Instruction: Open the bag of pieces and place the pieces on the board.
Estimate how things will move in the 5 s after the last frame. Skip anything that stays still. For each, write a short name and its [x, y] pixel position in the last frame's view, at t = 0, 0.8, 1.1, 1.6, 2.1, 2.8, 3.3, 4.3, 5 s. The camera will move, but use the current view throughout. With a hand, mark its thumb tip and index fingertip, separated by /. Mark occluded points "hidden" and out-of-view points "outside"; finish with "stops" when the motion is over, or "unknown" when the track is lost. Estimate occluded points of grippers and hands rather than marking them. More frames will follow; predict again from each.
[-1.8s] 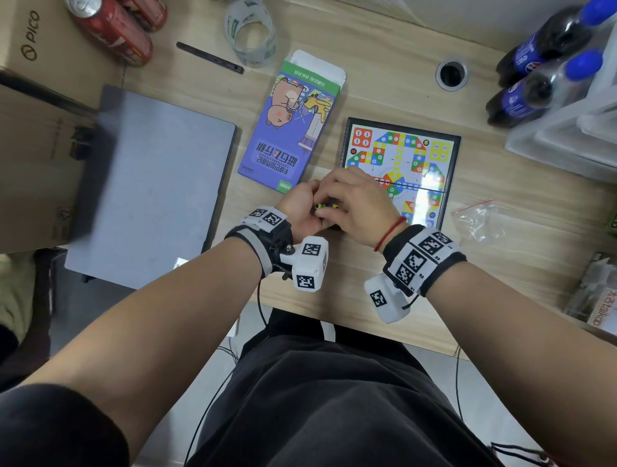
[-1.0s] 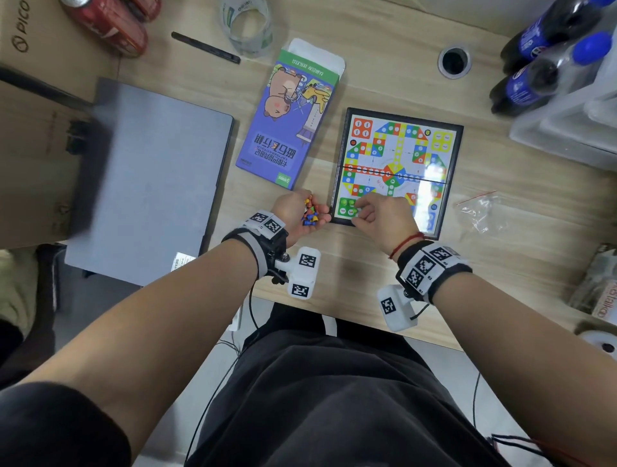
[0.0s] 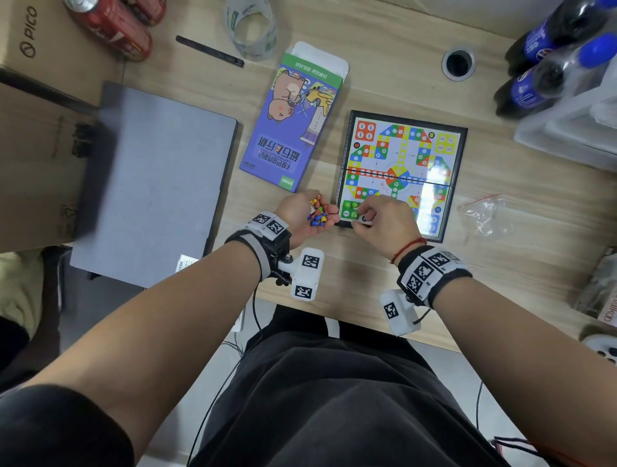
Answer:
handful of colored game pieces: [318, 213] [328, 204] [326, 204] hidden hidden hidden hidden hidden [341, 185]
green game piece: hidden hidden [328, 201] [355, 192] [352, 213] [348, 215] [357, 207] stops
left hand: [318, 192]/[326, 202] [328, 185]/[335, 187] [328, 184]/[344, 184] [313, 189]/[315, 195] [326, 201]/[326, 216] [325, 204]/[328, 221] [328, 202]/[336, 219] [330, 195]/[337, 209] [351, 161]/[366, 170]
right hand: [355, 223]/[359, 215] [336, 204]/[334, 195] [330, 209]/[330, 201] [357, 197]/[356, 192] [354, 219]/[352, 215] [344, 221]/[345, 216] [350, 224]/[354, 203] [355, 224]/[358, 202] [362, 173]/[360, 166]

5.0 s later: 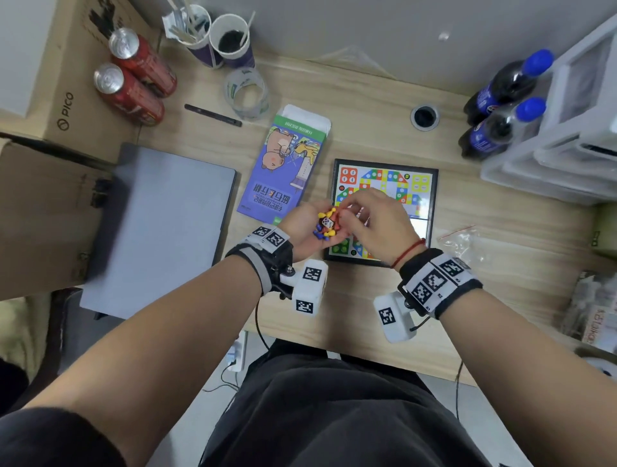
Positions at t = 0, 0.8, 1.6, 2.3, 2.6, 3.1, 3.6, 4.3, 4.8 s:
handful of colored game pieces: [327, 224] [352, 217] [313, 201] [319, 201] [324, 200] [320, 202] [319, 202] [322, 196] [324, 195]
red game piece: [338, 211] [386, 190] [343, 178] stops
red game piece: hidden hidden hidden hidden [331, 188] [364, 179] [354, 179] hidden hidden
small white die: [328, 223] [354, 214] [314, 197] [320, 197] [325, 195] [322, 198] [319, 198] [327, 189] [330, 180]
left hand: [334, 204]/[348, 211] [359, 195]/[375, 205] [319, 186]/[321, 187] [323, 181]/[336, 188] [329, 180]/[343, 186] [327, 183]/[340, 191] [323, 183]/[337, 190] [325, 177]/[339, 187] [327, 176]/[337, 183]
right hand: [343, 213]/[342, 208] [386, 191]/[385, 186] [349, 181]/[343, 179] [330, 189]/[331, 184] [334, 194]/[333, 189] [365, 179]/[371, 178] [357, 182]/[359, 179] [333, 195]/[331, 188] [338, 189]/[340, 188]

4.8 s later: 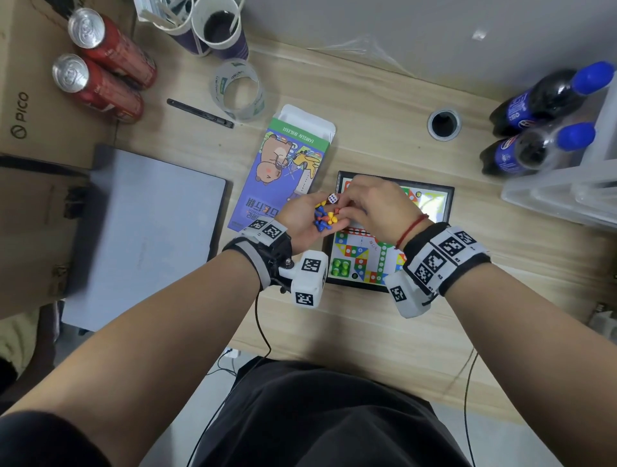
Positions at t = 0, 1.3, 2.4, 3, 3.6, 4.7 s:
red game piece: [337, 210] [363, 184] hidden hidden hidden hidden
small white die: [333, 198] [323, 203] hidden [320, 206] [321, 206] [331, 208]
left hand: [329, 195]/[340, 201] [320, 200]/[328, 206] [320, 194]/[332, 197] [316, 195]/[328, 205] [318, 197]/[329, 207] [333, 196]/[348, 206]
right hand: [340, 211]/[343, 209] [369, 185]/[360, 181] [323, 224]/[320, 215] [355, 183]/[355, 178] [352, 185]/[344, 179] [352, 195]/[348, 189]

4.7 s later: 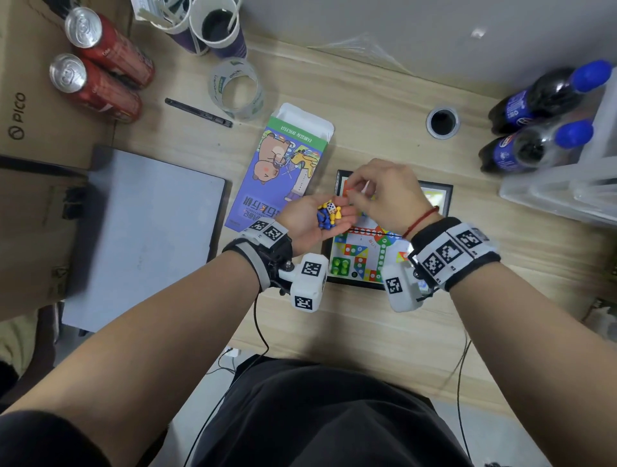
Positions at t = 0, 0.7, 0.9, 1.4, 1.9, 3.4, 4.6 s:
handful of colored game pieces: [329, 215] [376, 233] [380, 234] [389, 230] [389, 234] [388, 228] [386, 226]
yellow game piece: hidden hidden hidden hidden [392, 223] hidden [429, 195]
small white die: [331, 207] [382, 224] [387, 225] [393, 224] [400, 223] [398, 220] [393, 217]
left hand: [332, 195]/[348, 205] [388, 215]/[400, 225] [394, 216]/[404, 225] [384, 192]/[414, 220] [386, 189]/[413, 216] [392, 197]/[412, 220] [380, 186]/[405, 216]
right hand: [351, 194]/[347, 188] [433, 209]/[435, 205] [428, 207]/[427, 201] [401, 214]/[401, 203] [392, 230]/[395, 223] [428, 194]/[426, 188] [443, 211]/[441, 207]

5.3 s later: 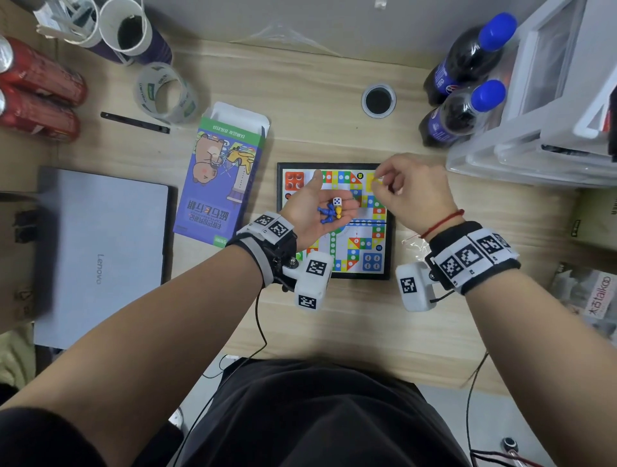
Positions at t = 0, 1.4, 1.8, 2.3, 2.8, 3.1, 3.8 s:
handful of colored game pieces: [331, 211] [328, 207] [337, 210] [323, 239] [290, 240] [278, 238] [335, 266]
yellow game piece: [338, 212] [381, 177] stops
small white die: [337, 201] [332, 197] [344, 199] [346, 221] [341, 225] [333, 220] [332, 222]
left hand: [320, 172]/[350, 198] [331, 186]/[346, 197] [335, 180]/[357, 196] [337, 217]/[347, 223] [297, 216]/[310, 228] [284, 215]/[298, 224] [337, 237]/[352, 251]
right hand: [375, 183]/[377, 178] [384, 181]/[378, 174] [356, 200]/[352, 188] [349, 229]/[347, 221] [343, 230]/[339, 223] [336, 226]/[333, 220] [338, 266]/[342, 259]

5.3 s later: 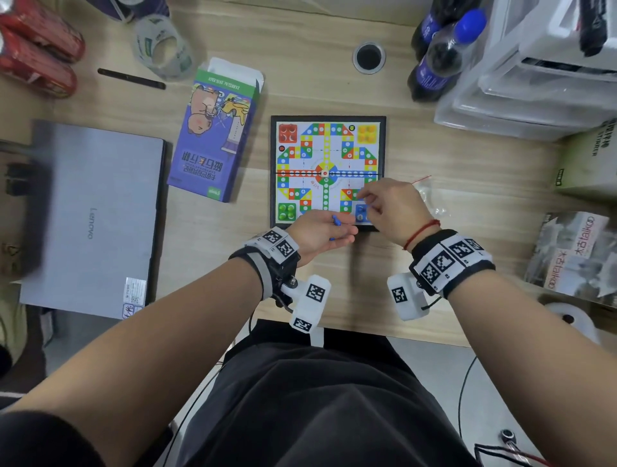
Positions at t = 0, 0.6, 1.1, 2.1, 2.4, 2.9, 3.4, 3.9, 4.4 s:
blue game piece: hidden hidden hidden [352, 224] [358, 226] [368, 225] [378, 220] [371, 217] [371, 217]
left hand: [349, 230]/[352, 223] [355, 231]/[359, 223] [352, 226]/[353, 219] [358, 232]/[358, 223] [358, 239]/[367, 226] [360, 227]/[360, 219] [353, 224]/[352, 221] [355, 219]/[350, 221] [355, 227]/[354, 220]
right hand: [373, 208]/[360, 199] [364, 210]/[366, 205] [373, 211]/[369, 207] [375, 209]/[368, 202] [363, 234]/[354, 223] [368, 230]/[366, 226] [375, 226]/[378, 220] [367, 225]/[377, 220] [368, 226]/[383, 215]

